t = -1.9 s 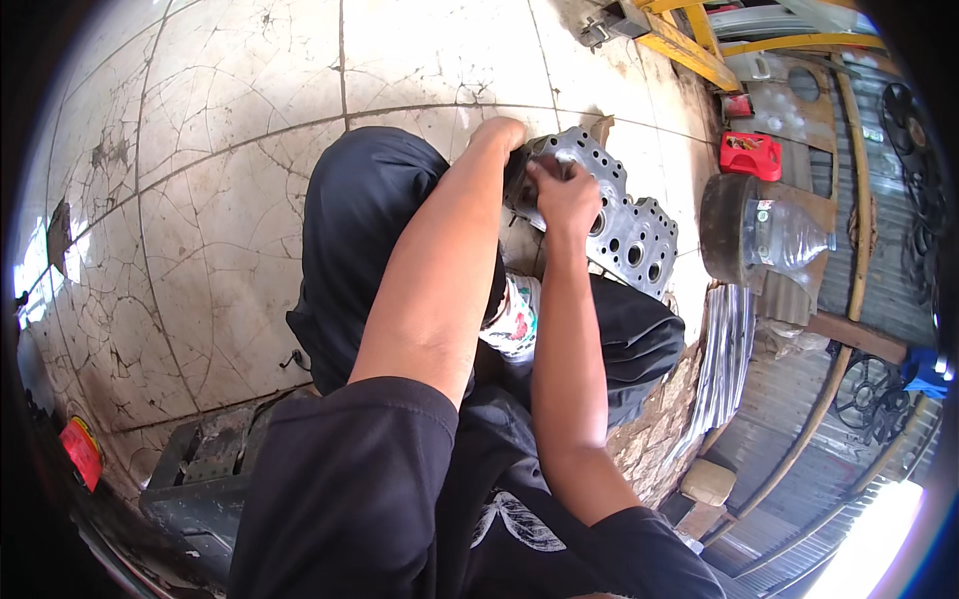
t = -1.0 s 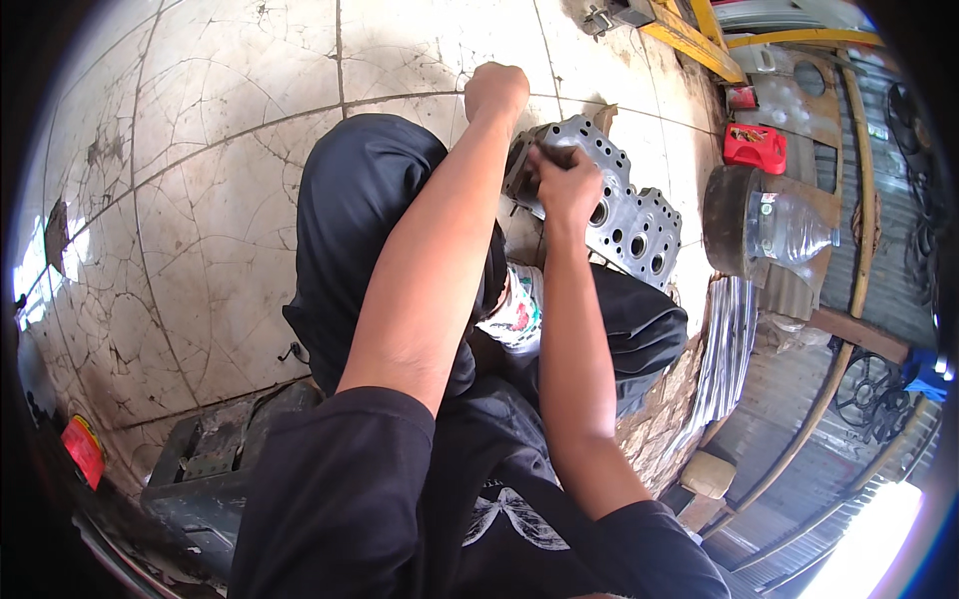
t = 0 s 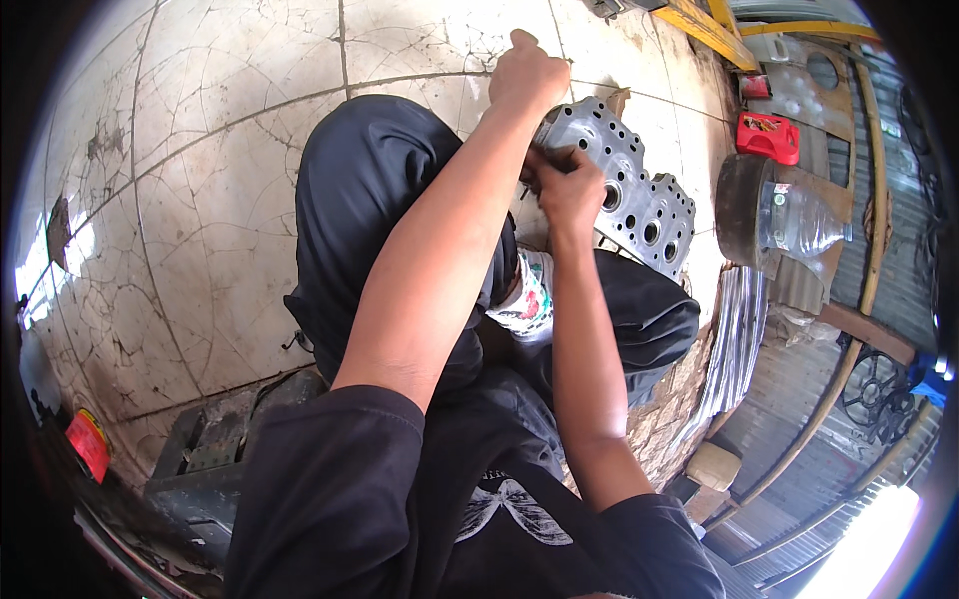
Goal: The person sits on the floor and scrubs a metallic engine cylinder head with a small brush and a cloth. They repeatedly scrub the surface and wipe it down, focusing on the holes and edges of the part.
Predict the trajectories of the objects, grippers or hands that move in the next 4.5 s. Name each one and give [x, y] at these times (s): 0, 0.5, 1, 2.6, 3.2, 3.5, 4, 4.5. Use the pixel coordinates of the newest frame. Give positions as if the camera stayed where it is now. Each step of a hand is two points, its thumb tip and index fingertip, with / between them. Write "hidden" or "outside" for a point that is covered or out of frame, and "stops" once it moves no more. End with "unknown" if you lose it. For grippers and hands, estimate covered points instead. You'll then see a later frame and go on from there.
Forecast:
folded brown abrasive cloth: [557, 157] [553, 174] [552, 158] [557, 174] [572, 141] [571, 144] [570, 141] [562, 149]
left hand: [544, 68]/[527, 54] [550, 63]/[524, 46] [555, 63]/[532, 52] [558, 87]/[549, 84] [558, 75]/[548, 71] [552, 72]/[542, 65] stops
right hand: [528, 153]/[539, 162] [521, 167]/[534, 175] [524, 158]/[539, 159] [538, 162]/[550, 162] [551, 135]/[562, 138] [550, 135]/[562, 136] [547, 137]/[559, 140] [543, 139]/[555, 141]

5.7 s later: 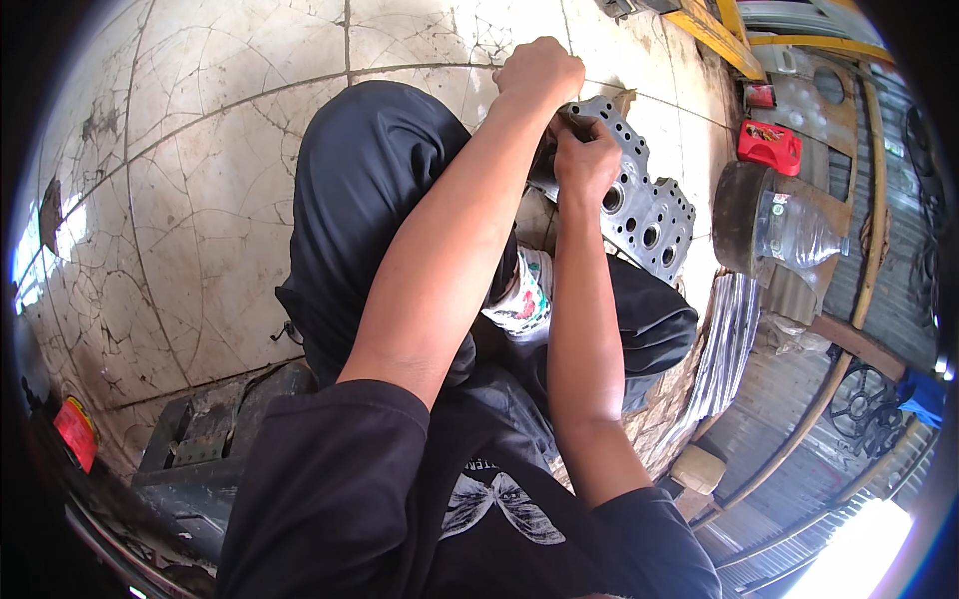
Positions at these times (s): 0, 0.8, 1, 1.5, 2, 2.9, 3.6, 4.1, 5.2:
folded brown abrasive cloth: [578, 126] [584, 126] [569, 143] [583, 134] [586, 158] [633, 181] [639, 149] [624, 153] [564, 130]
small dark scrubbing brush: hidden hidden hidden hidden hidden hidden hidden [601, 109] [553, 24]
left hand: [560, 67]/[548, 60] [561, 67]/[550, 59] [559, 64]/[548, 59] [558, 67]/[548, 61] [555, 60]/[549, 58] [638, 147]/[635, 123] [579, 132]/[565, 112] [608, 149]/[594, 130] [582, 29]/[557, 40]
right hand: [550, 125]/[563, 130] [557, 125]/[570, 130] [548, 134]/[562, 136] [554, 128]/[567, 133] [574, 149]/[580, 153] [643, 184]/[647, 169] [628, 155]/[636, 138] [619, 164]/[620, 156] [511, 177]/[522, 150]

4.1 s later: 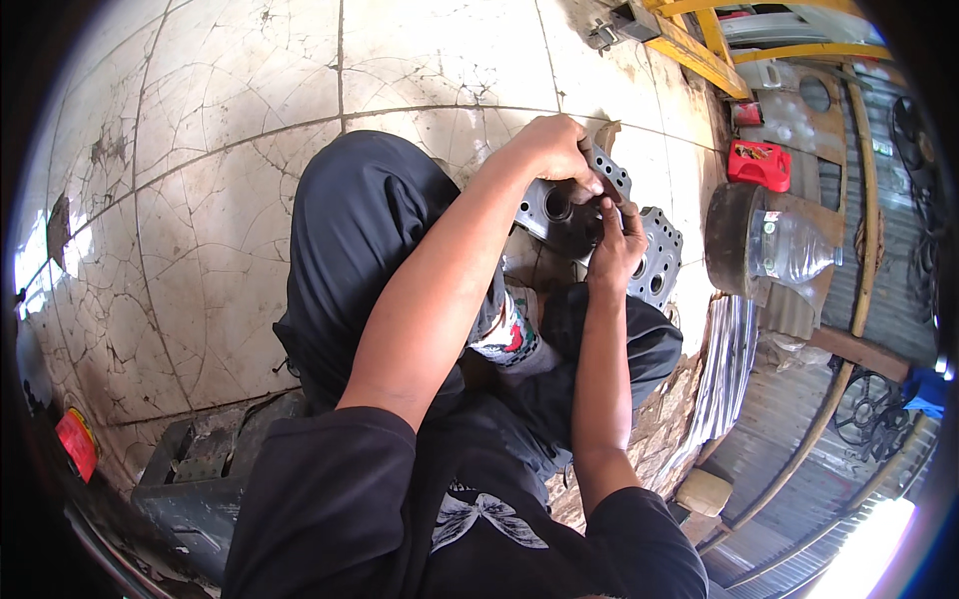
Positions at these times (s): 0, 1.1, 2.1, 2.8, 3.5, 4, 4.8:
folded brown abrasive cloth: [607, 187] [547, 168] [550, 190] [581, 151] [574, 152] [604, 169] [587, 223]
small dark scrubbing brush: [583, 145] [533, 63] hidden hidden hidden hidden [597, 150]
left hand: [590, 184]/[577, 166] [560, 67]/[539, 79] [546, 140]/[524, 134] [537, 134]/[528, 131] [534, 132]/[526, 127] [540, 131]/[530, 128] [594, 175]/[595, 158]
right hand: [603, 198]/[604, 190] [497, 215]/[508, 189] [524, 238]/[560, 196] [536, 170]/[585, 139] [555, 172]/[596, 142] [558, 188]/[600, 161] [598, 238]/[611, 217]

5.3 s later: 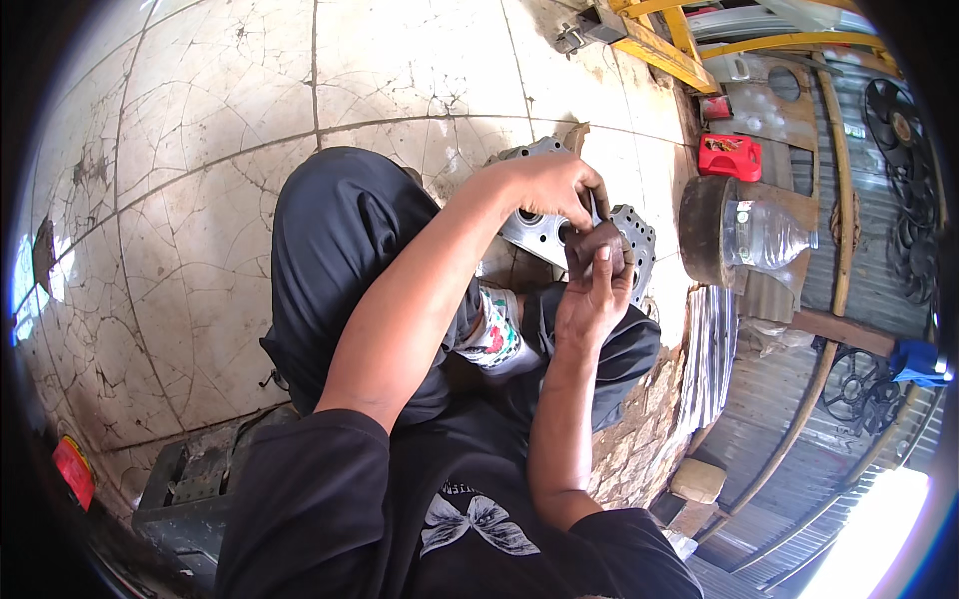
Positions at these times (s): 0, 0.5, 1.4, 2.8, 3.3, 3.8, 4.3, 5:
folded brown abrasive cloth: [596, 247] [606, 257] [612, 269] [609, 261] [599, 248] [597, 197] [569, 157] [562, 151]
small dark scrubbing brush: [590, 202] [595, 208] [598, 220] hidden hidden [549, 132] hidden hidden
left hand: [583, 231]/[603, 219] [592, 255]/[600, 235] [587, 261]/[608, 238] [593, 246]/[599, 227] [585, 248]/[601, 227] [558, 158]/[552, 140] [526, 142]/[508, 152] [527, 154]/[515, 155]
right hand: [602, 249]/[614, 237] [595, 247]/[614, 240] [607, 258]/[613, 249] [601, 259]/[603, 261] [589, 259]/[602, 237] [586, 196]/[590, 186] [571, 162]/[566, 150] [579, 160]/[565, 157]

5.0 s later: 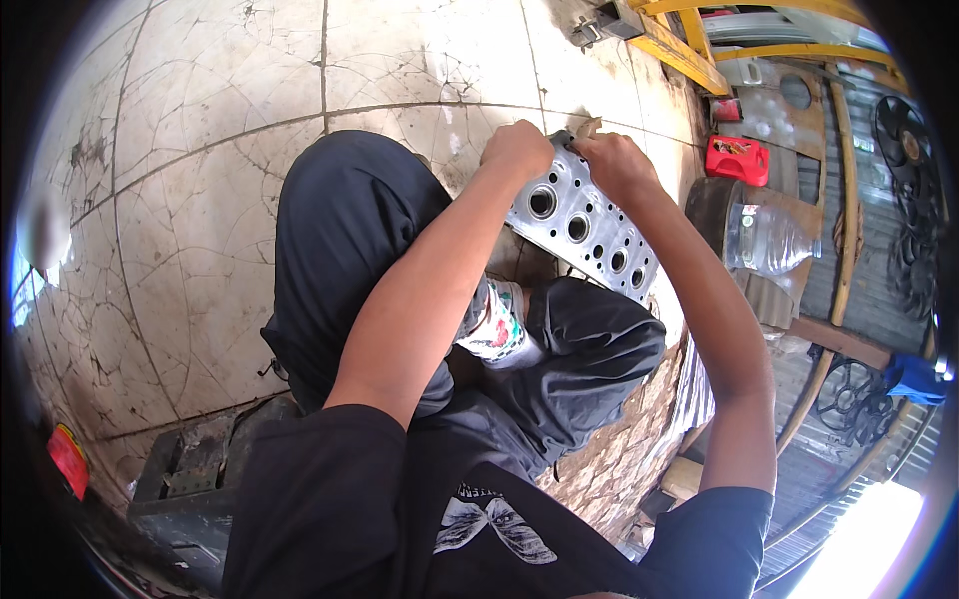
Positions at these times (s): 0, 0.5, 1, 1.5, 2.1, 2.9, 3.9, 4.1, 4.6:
folded brown abrasive cloth: [575, 145] [578, 147] [578, 149] [580, 147] [581, 139] [586, 143] [583, 164] [579, 151] [578, 144]
right hand: [593, 156]/[578, 151] [586, 160]/[578, 149] [574, 151]/[580, 165] [590, 158]/[580, 144] [574, 145]/[579, 143] [571, 152]/[582, 153] [570, 148]/[578, 158] [570, 157]/[579, 152] [577, 145]/[583, 150]

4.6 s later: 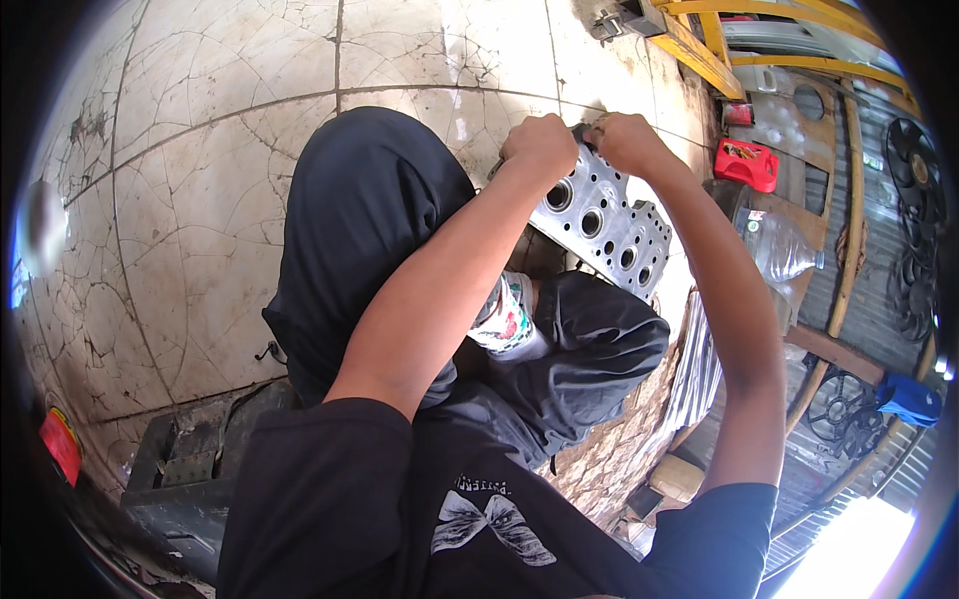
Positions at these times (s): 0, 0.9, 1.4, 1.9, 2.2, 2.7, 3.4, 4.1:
folded brown abrasive cloth: [592, 136] [578, 128] [594, 151] [597, 140] [599, 146] [586, 135] [582, 132] [638, 187]
left hand: [561, 135]/[549, 142] [560, 132]/[547, 139] [563, 134]/[549, 139] [565, 136]/[550, 140] [563, 136]/[551, 140] [563, 135]/[551, 139] [562, 132]/[549, 137] [593, 146]/[556, 135]
right hand: [591, 137]/[596, 143] [597, 141]/[600, 144] [581, 134]/[596, 160] [593, 139]/[598, 137] [582, 127]/[587, 146] [591, 143]/[592, 138] [600, 142]/[592, 138] [634, 183]/[635, 187]

